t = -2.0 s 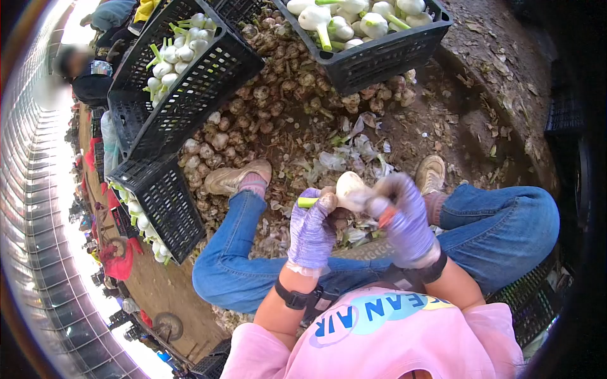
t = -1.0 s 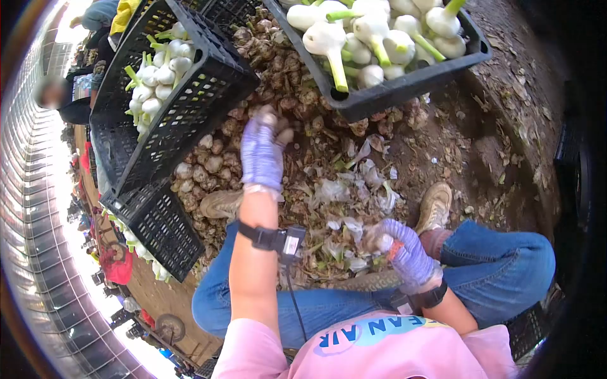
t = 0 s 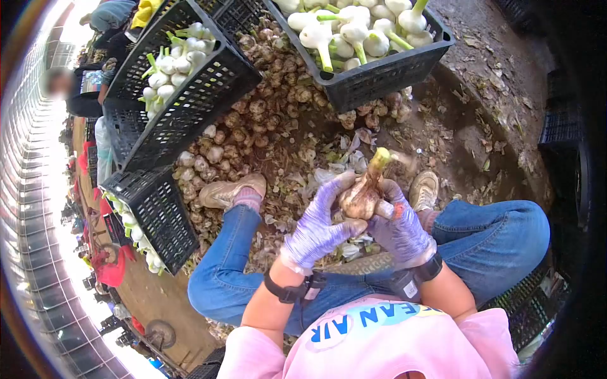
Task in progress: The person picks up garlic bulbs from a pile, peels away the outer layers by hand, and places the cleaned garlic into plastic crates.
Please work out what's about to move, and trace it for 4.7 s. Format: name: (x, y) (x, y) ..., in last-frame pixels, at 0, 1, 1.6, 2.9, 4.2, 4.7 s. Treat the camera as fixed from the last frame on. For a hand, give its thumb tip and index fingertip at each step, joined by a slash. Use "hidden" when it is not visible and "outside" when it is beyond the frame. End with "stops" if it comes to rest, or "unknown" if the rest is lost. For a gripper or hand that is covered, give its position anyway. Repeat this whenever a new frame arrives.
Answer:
garlic bulb with green stem: (361, 198) (338, 235) (345, 219) (340, 215) hidden hidden
left hand: (366, 230)/(349, 180) (301, 214)/(343, 209) (342, 233)/(337, 212) (302, 215)/(319, 202) (293, 134)/(288, 128) (318, 154)/(312, 143)
right hand: (378, 201)/(372, 178) (366, 242)/(356, 222) (396, 222)/(365, 204) (353, 245)/(357, 217) (367, 199)/(365, 194) (366, 195)/(364, 180)

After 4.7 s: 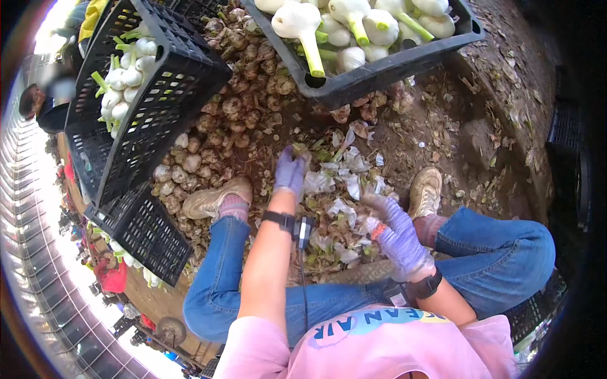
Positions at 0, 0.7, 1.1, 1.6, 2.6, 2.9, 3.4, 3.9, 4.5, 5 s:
garlic bulb with green stem: (300, 153) (360, 327) (352, 320) (342, 297) (322, 269) (338, 290) (344, 276) (323, 237) (347, 252) (340, 251)
left hand: (308, 157)/(299, 144) (363, 303)/(358, 269) (329, 326)/(351, 268) (312, 272)/(331, 234) (291, 258)/(314, 240) (315, 250)/(331, 243) (312, 247)/(330, 230) (305, 226)/(319, 216) (328, 226)/(327, 231) (322, 224)/(331, 231)
right hand: (366, 223)/(365, 203) (375, 281)/(369, 265) (373, 300)/(364, 280) (380, 288)/(359, 275) (375, 298)/(378, 271) (351, 302)/(349, 293) (350, 280)/(345, 264) (355, 270)/(353, 253) (356, 262)/(356, 236) (372, 237)/(363, 234)

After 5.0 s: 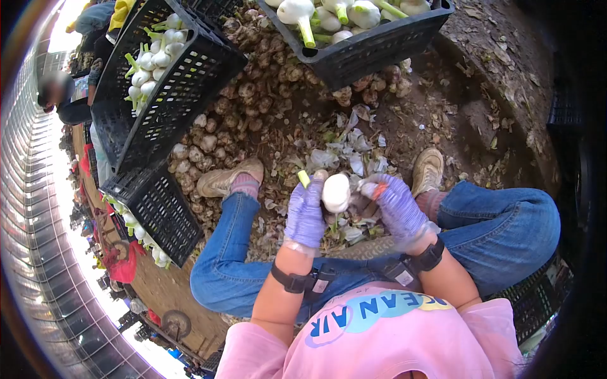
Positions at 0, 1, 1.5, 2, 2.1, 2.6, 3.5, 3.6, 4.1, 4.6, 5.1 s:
garlic bulb with green stem: (335, 192) (174, 52) (174, 52) hidden hidden hidden hidden hidden hidden hidden hidden
garlic bulb with green stem: hidden (295, 72) (316, 112) (337, 222) (336, 227) (333, 218) (325, 217) (328, 216) (331, 222) (330, 240) (321, 196)
left hand: (319, 172)/(328, 182) (301, 78)/(291, 74) (320, 113)/(306, 103) (360, 257)/(317, 201) (357, 263)/(317, 206) (290, 216)/(324, 195) (317, 237)/(308, 222) (325, 238)/(319, 227) (323, 241)/(319, 230) (305, 267)/(302, 260) (299, 210)/(307, 193)
right hand: (367, 189)/(359, 189) (365, 172)/(361, 167) (364, 176)/(361, 167) (355, 214)/(349, 201) (354, 223)/(349, 211) (357, 225)/(348, 207) (349, 233)/(347, 202) (348, 230)/(350, 204) (358, 216)/(357, 199) (359, 212)/(354, 197) (365, 223)/(374, 189)

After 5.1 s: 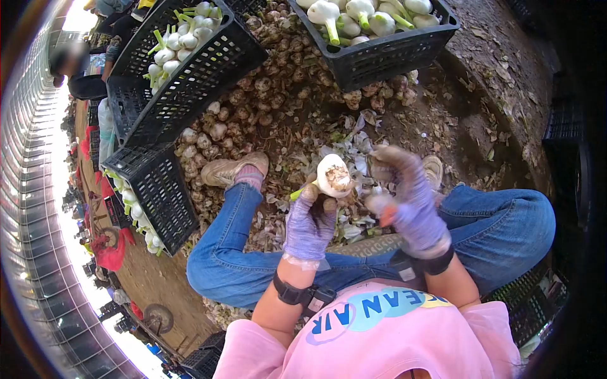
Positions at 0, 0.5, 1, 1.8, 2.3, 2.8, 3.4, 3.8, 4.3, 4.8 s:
garlic bulb with green stem: (333, 177) (348, 190) outside hidden hidden hidden hidden hidden hidden hidden
garlic bulb with green stem: hidden hidden hidden (265, 85) (360, 175) (351, 205) (345, 206) (340, 195) (331, 170) (350, 157)
left hand: (311, 188)/(320, 174) (323, 193)/(322, 180) (323, 79)/(311, 55) (278, 88)/(254, 87) (363, 195)/(355, 152) (362, 234)/(349, 182) (342, 202)/(343, 180) (333, 211)/(329, 192) (310, 182)/(307, 165) (329, 153)/(324, 141)
right hand: (378, 195)/(387, 164) (371, 197)/(372, 172) (375, 176)/(376, 171) (361, 164)/(358, 164) (376, 166)/(375, 150) (375, 199)/(368, 184) (381, 194)/(361, 180) (402, 161)/(385, 148) (385, 194)/(366, 173) (393, 156)/(395, 149)

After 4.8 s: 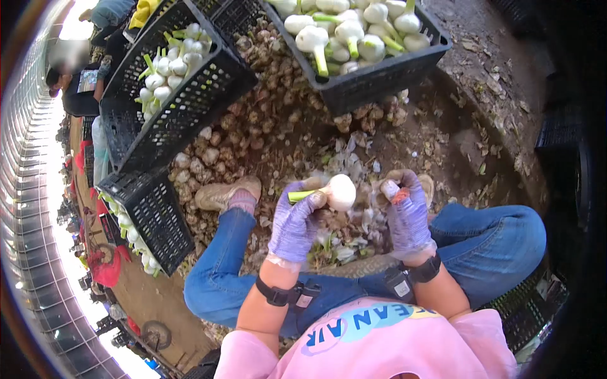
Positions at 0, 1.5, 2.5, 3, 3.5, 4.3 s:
garlic bulb with green stem: hidden (344, 190) (344, 238) (329, 236) (330, 226) (319, 227)
left hand: (318, 190)/(313, 175) (348, 209)/(335, 170) (349, 265)/(331, 220) (307, 221)/(331, 216) (328, 232)/(327, 209) (305, 244)/(297, 235)
right hand: (381, 189)/(383, 181) (361, 199)/(354, 192) (358, 229)/(351, 214) (356, 240)/(349, 225) (372, 220)/(344, 213) (395, 205)/(392, 176)

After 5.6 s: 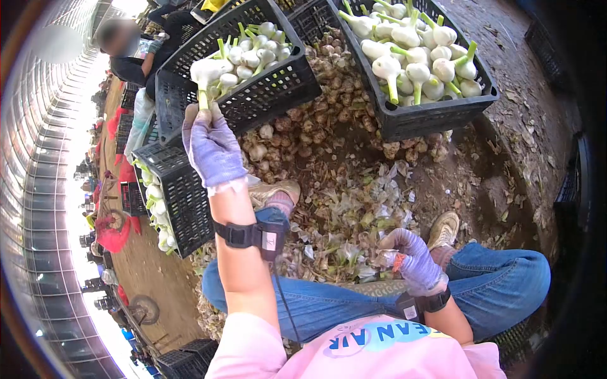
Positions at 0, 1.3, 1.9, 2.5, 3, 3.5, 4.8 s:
garlic bulb with green stem: hidden (395, 220) (388, 260) (382, 244) (377, 252) (370, 253) (383, 237)
left hand: (209, 115)/(203, 111) (399, 225)/(395, 201) (385, 275)/(391, 252) (369, 236)/(380, 227) (378, 260)/(379, 229) (365, 251)/(367, 229) (367, 229)/(372, 224)
right hand: (384, 256)/(384, 247) (404, 223)/(404, 208) (403, 256)/(398, 243) (399, 249)/(397, 233) (419, 256)/(397, 244) (422, 235)/(413, 219) (391, 255)/(400, 229)

